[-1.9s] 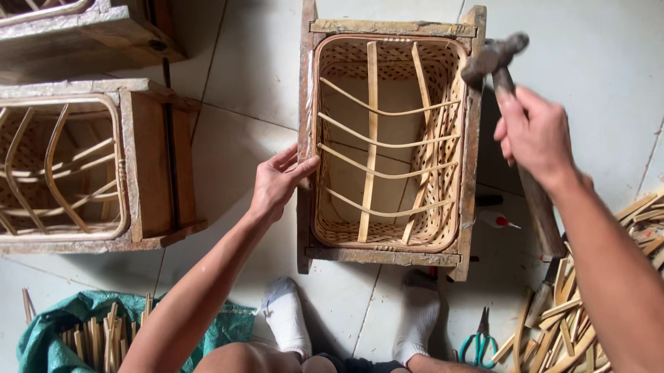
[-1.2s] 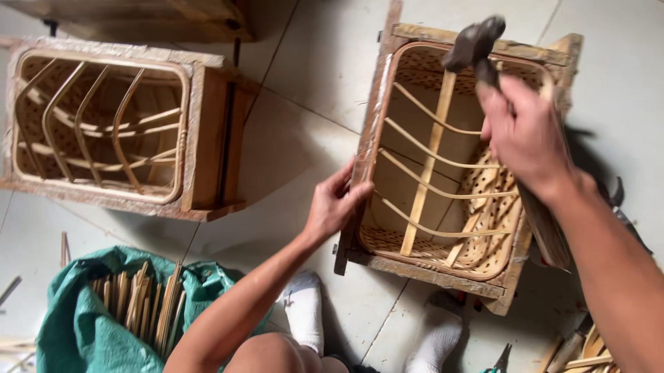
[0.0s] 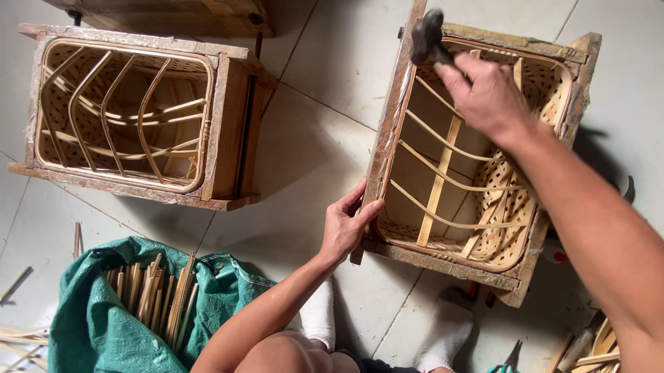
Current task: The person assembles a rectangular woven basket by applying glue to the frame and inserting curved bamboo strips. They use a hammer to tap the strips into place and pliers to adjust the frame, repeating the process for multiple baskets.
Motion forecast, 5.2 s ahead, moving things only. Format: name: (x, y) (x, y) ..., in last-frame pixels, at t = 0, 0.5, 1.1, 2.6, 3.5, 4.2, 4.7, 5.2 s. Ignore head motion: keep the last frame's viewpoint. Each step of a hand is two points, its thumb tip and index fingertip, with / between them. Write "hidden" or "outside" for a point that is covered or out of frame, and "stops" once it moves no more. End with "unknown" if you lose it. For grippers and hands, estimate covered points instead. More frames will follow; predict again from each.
wooden-handled hammer: (472, 98) (491, 88) (442, 182) (520, 311) (614, 290) (622, 130) (642, 129) (568, 101)
left hand: (380, 205)/(368, 180) (379, 213)/(368, 181) (369, 210)/(365, 186) (381, 214)/(379, 190) (420, 256)/(428, 225) (400, 143)/(388, 119) (401, 145)/(388, 117) (395, 145)/(384, 117)
right hand: (450, 70)/(454, 90) (468, 40)/(467, 60) (425, 178)/(416, 150) (494, 308)/(498, 281) (581, 261)/(580, 238) (599, 85)/(582, 95) (626, 82)/(606, 88) (546, 59)/(532, 61)

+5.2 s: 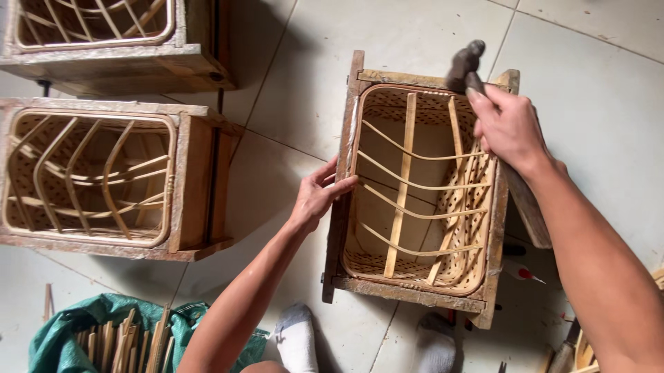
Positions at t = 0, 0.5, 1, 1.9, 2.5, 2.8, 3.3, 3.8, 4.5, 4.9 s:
wooden-handled hammer: (498, 135) (412, 163) outside (526, 342) stops
red-handled pliers: (460, 318) (460, 318) (460, 318) (519, 313) (571, 309) (429, 156) (346, 148) (357, 147) (406, 151) (512, 118)
left hand: (355, 181)/(344, 153) (338, 229)/(341, 212) (386, 303)/(385, 270) (387, 293)/(382, 275) (361, 255)/(357, 234) (348, 120)/(341, 108) (359, 98)/(349, 67) (376, 89)/(381, 81) (360, 94)/(366, 83) (366, 109)/(370, 77)
right hand: (477, 97)/(467, 98) (391, 153)/(382, 131) (517, 364)/(527, 349) (462, 307)/(489, 292) (549, 335)/(544, 311) (455, 189)/(450, 178) (392, 151)/(376, 152) (402, 154)/(398, 161) (442, 167)/(428, 162) (528, 138)/(510, 151)

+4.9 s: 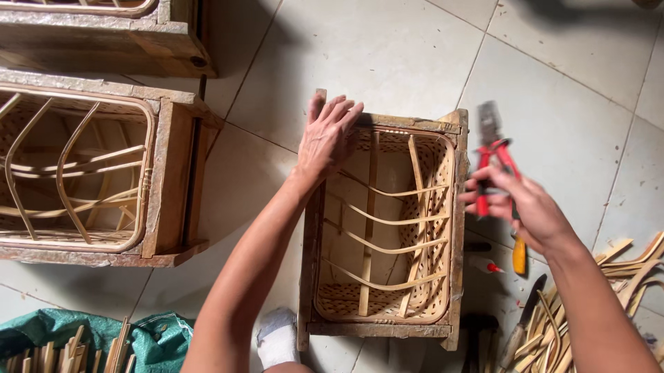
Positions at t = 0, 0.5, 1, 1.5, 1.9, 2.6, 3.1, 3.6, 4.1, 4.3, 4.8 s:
wooden-handled hammer: (476, 337) (476, 337) (476, 337) (476, 337) (476, 337) (476, 337) (476, 337) (476, 337) (476, 337) (476, 337) (507, 359)
red-handled pliers: (494, 161) (456, 173) (480, 186) stops
long flat bamboo strip: (370, 223) (370, 223) (370, 223) (370, 223) (370, 223) (385, 234) (395, 232) (405, 225) stops
left hand: (353, 135)/(360, 108) (375, 146)/(401, 125) (376, 153)/(397, 134) (372, 150)/(391, 132) (360, 147)/(370, 119) (356, 151)/(378, 131) (355, 143)/(378, 125) (333, 254)/(310, 213) (314, 280)/(304, 250) (326, 312)/(303, 264) (348, 349)/(376, 327)
right hand: (493, 173)/(475, 180) (442, 177)/(443, 185) (389, 156)/(386, 152) (382, 151)/(379, 143) (367, 160)/(368, 159) (365, 150)/(359, 151) (380, 169)/(372, 157) (499, 217)/(495, 214) (482, 320)/(489, 322) (456, 352)/(477, 347) (495, 369)/(495, 372)

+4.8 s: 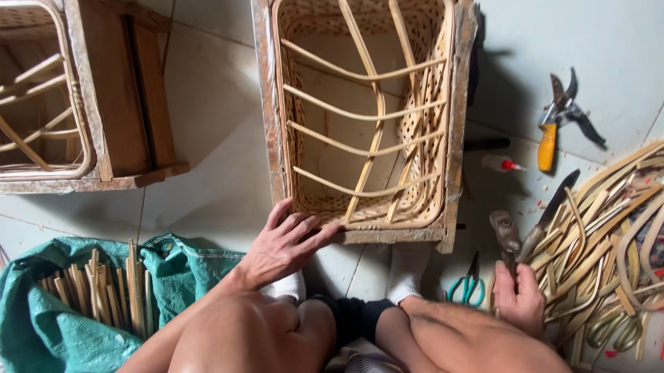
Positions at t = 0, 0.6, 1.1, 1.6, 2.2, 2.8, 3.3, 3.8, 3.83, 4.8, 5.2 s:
wooden-handled hammer: (509, 259) (433, 262) (317, 239) (302, 172) (511, 213) (471, 201) (477, 235) (456, 244) stops
left hand: (314, 248)/(336, 225) (304, 238)/(320, 214) (241, 199)/(263, 180) (274, 213)/(268, 183) (307, 249)/(306, 217) (307, 246)/(299, 232) (296, 244)/(285, 225) (269, 96)/(253, 62) (273, 99)/(255, 62) (283, 140)/(255, 105) (264, 115)/(235, 67)
right hand: (496, 269)/(498, 273) (435, 267)/(429, 243) (331, 247)/(316, 219) (305, 169)/(300, 149) (510, 221)/(503, 216) (467, 212)/(460, 203) (462, 223)/(473, 212) (440, 247)/(458, 236) (440, 247)/(459, 236) (441, 250)/(463, 242) (440, 255)/(462, 242)

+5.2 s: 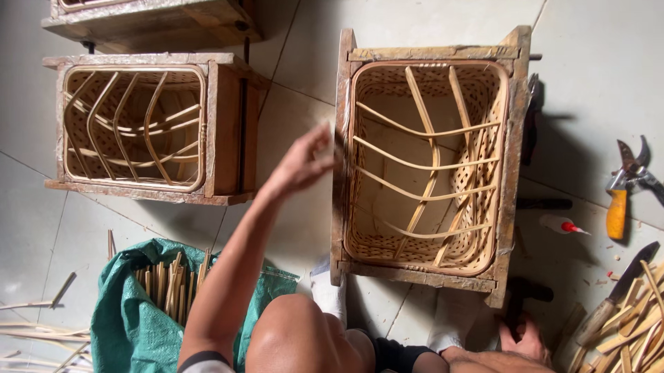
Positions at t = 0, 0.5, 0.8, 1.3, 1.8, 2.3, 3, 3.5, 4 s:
glue bottle with red nozzle: (560, 225) (560, 225) (560, 225) (577, 229) (507, 179) (374, 85) (368, 72) (367, 68) (395, 62)
left hand: (345, 161)/(326, 120) (342, 203)/(342, 151) (351, 242)/(337, 190) (357, 281)/(379, 260) (337, 228)/(335, 208) (351, 100)/(323, 73) stops
right hand: (496, 318)/(522, 309) (536, 314)/(551, 310) (549, 264)/(589, 249) (571, 221)/(581, 219) (518, 191)/(542, 165) (427, 102)/(428, 70) (428, 85)/(422, 61) (428, 80)/(423, 58) (450, 73)/(448, 54)

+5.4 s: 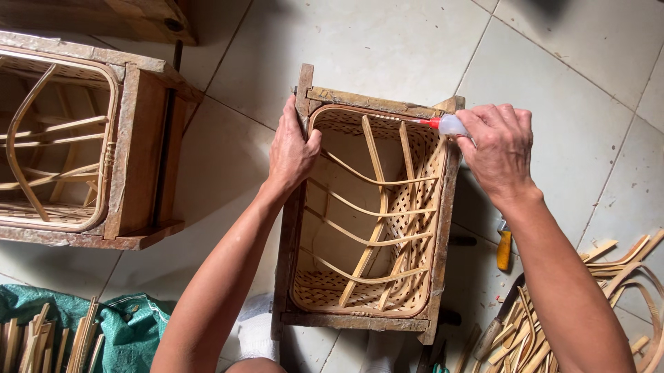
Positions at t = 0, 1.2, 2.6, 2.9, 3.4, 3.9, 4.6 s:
glue bottle with red nozzle: (448, 125) (452, 202) (437, 276) (440, 310) (433, 306) (434, 341) (440, 317)
left hand: (315, 131)/(288, 93) (316, 132)/(285, 90) (313, 134)/(284, 92) (312, 134)/(284, 92) (308, 131)/(280, 90) (320, 124)/(298, 91) (307, 300)/(284, 239)
right hand: (455, 135)/(461, 118) (455, 204)/(450, 214) (441, 281)/(434, 287) (442, 311)/(434, 314) (437, 312)/(429, 318) (435, 345)/(429, 349) (445, 329)/(449, 305)

